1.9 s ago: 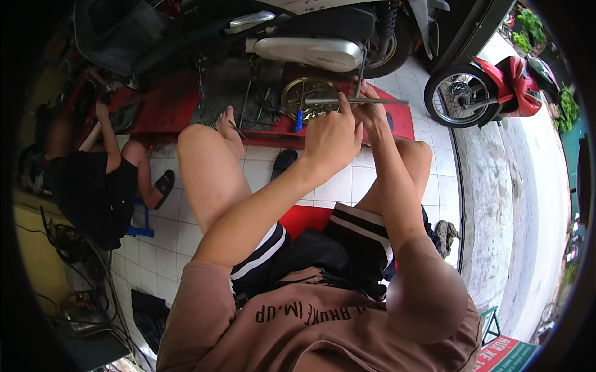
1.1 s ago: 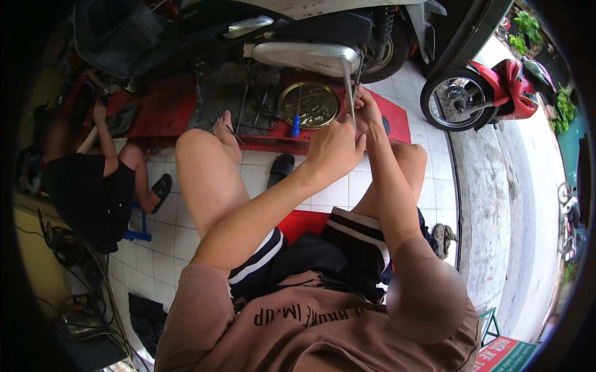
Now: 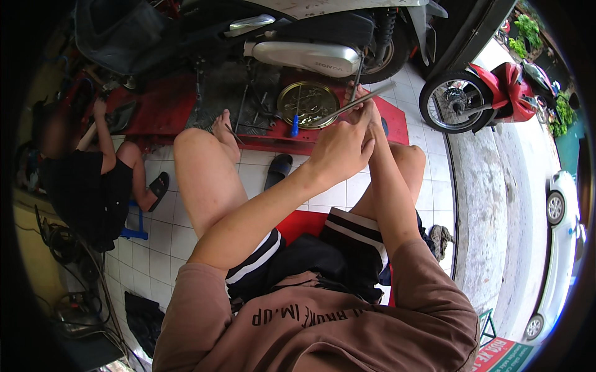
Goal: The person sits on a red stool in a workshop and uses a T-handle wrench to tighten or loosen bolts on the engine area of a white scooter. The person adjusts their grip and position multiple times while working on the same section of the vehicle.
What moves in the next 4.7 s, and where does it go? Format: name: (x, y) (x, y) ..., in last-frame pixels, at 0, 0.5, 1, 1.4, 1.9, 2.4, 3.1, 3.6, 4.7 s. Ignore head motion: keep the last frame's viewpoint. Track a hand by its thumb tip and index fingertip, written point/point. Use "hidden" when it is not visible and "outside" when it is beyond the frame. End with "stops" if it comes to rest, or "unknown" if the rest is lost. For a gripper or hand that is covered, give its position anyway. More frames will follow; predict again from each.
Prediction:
metal T-handle wrench: (354, 104) (353, 108) (358, 84) (344, 76) (357, 98) (348, 137) (338, 140) (357, 123) (347, 113)
left hand: (373, 145)/(361, 108) (370, 145)/(363, 146) (349, 123)/(365, 105) (349, 113)/(344, 84) (360, 128)/(361, 99) (359, 155)/(362, 113) (351, 160)/(363, 125) (347, 149)/(356, 132) (353, 134)/(342, 132)
right hand: (360, 83)/(352, 85) (362, 84)/(352, 86) (359, 88)/(352, 93) (357, 66)/(353, 69) (356, 64)/(358, 67) (334, 107)/(333, 113) (324, 106)/(326, 103) (346, 122)/(336, 121) (345, 120)/(341, 114)

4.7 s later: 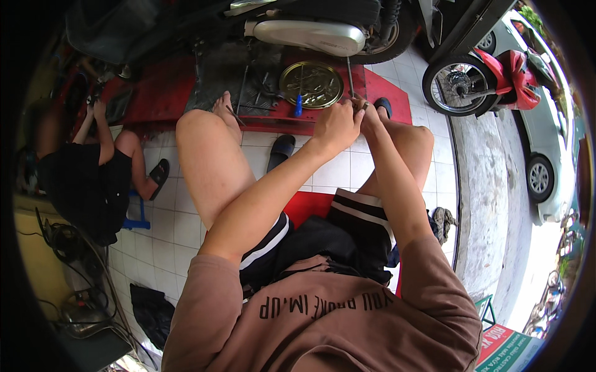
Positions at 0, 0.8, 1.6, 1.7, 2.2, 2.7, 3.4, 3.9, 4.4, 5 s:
metal T-handle wrench: (353, 93) (348, 96) (341, 114) (342, 119) (357, 114) (339, 104) (333, 105) (337, 109) (339, 91) (337, 109)
left hand: (361, 113)/(349, 111) (358, 106)/(350, 107) (324, 117)/(318, 117) (326, 116)/(320, 116) (339, 126)/(330, 128) (340, 123)/(333, 129) (338, 125)/(332, 120) (317, 138)/(312, 121) (339, 121)/(335, 88) (347, 136)/(348, 108)
right hand: (350, 100)/(346, 94) (343, 107)/(333, 113) (336, 114)/(345, 127) (337, 121)/(350, 136) (379, 103)/(379, 97) (346, 100)/(340, 104) (335, 107)/(325, 105) (341, 104)/(328, 100) (345, 98)/(334, 101) (348, 93)/(330, 93)

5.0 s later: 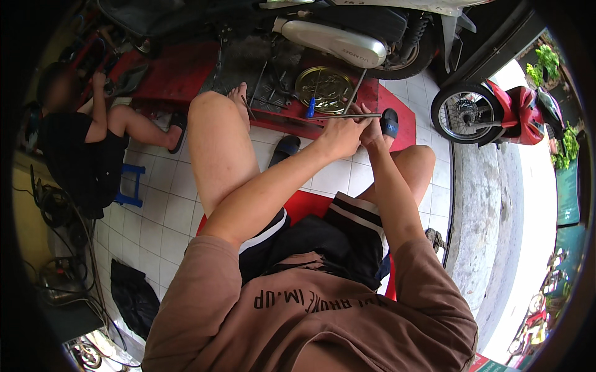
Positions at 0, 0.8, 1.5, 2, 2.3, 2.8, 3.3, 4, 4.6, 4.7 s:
metal T-handle wrench: (349, 115) (359, 103) (344, 112) (351, 110) (352, 94) (353, 111) (352, 109) (369, 103) (356, 102) (361, 104)
left hand: (355, 142)/(360, 116) (358, 126)/(362, 107) (325, 119)/(321, 109) (360, 138)/(363, 128) (354, 121)/(353, 106) (361, 136)/(366, 114) (359, 133)/(355, 117) (359, 143)/(354, 138) (345, 99)/(342, 92) (346, 106)/(338, 104)
right hand: (362, 102)/(344, 100) (361, 103)/(346, 98) (363, 102)/(348, 98) (363, 100)/(348, 95) (367, 99)/(353, 94) (364, 98)/(350, 93) (361, 98)/(346, 94) (374, 93)/(359, 89) (365, 96)/(351, 90) (367, 97)/(353, 90)

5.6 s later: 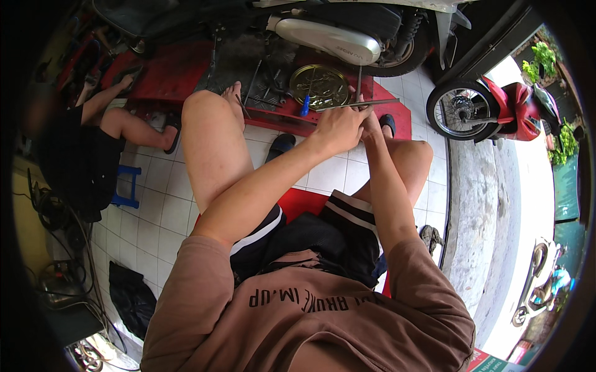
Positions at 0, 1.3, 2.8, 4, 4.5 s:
metal T-handle wrench: (358, 104) (362, 96) (348, 114) (359, 141) (339, 108)
left hand: (360, 129)/(362, 107) (357, 122)/(368, 96) (341, 120)/(334, 123) (346, 159)/(344, 157) (329, 134)/(334, 133)
right hand: (361, 94)/(348, 88) (361, 93)/(347, 89) (354, 77)/(350, 80) (336, 91)/(335, 94) (335, 65)/(333, 65)

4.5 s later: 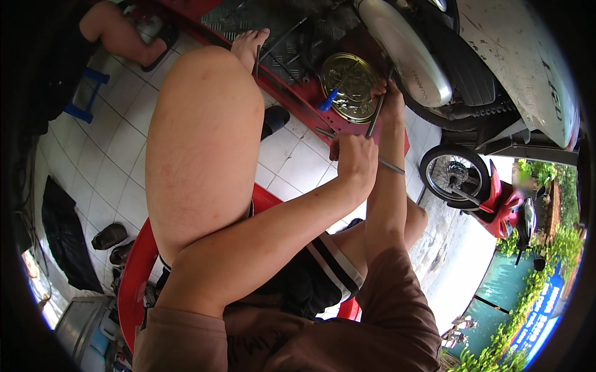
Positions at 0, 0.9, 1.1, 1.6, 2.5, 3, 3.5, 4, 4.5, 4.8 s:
metal T-handle wrench: (370, 133) (370, 134) (367, 123) (354, 112) (338, 104) (353, 117) (365, 109) (368, 98) (350, 123) (357, 121)
left hand: (348, 162)/(355, 166) (349, 166)/(354, 167) (351, 146)/(346, 142) (353, 101)/(348, 117) (318, 71)/(306, 57) (331, 111)/(319, 119) (357, 146)/(363, 138) (370, 142)/(362, 140) (328, 132)/(338, 112) (341, 126)/(336, 121)
right hand: (389, 79)/(388, 78) (387, 75)/(387, 76) (384, 75)/(384, 75) (361, 101)/(352, 92) (363, 108)/(346, 111) (363, 109)/(358, 115) (363, 96)/(359, 97) (374, 99)/(357, 108) (347, 134)/(346, 130) (362, 127)/(363, 118)

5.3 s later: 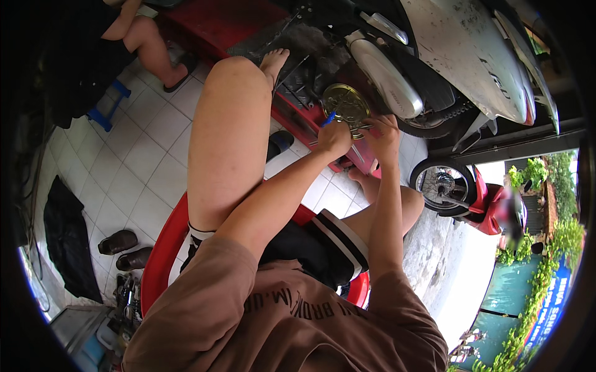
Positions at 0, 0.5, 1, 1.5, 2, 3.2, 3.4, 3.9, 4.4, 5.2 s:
metal T-handle wrench: (357, 128) (360, 131) (363, 135) (340, 122) (349, 112) (351, 119) (351, 116) (357, 115) stops
left hand: (349, 134)/(342, 134) (356, 127)/(349, 133) (361, 135)/(354, 130) (340, 112)/(352, 120) (359, 125)/(357, 95) (363, 135)/(363, 107) (358, 142)/(358, 125) (354, 134)/(343, 106) (363, 143)/(361, 127) (360, 145)/(347, 115)
right hand: (368, 128)/(368, 119) (363, 123)/(355, 122) (363, 120)/(359, 122) (353, 114)/(347, 116) (357, 103)/(353, 109) (362, 105)/(360, 111) (365, 103)/(362, 109) (363, 103)/(359, 108) (365, 106)/(360, 105) (366, 106)/(359, 104)

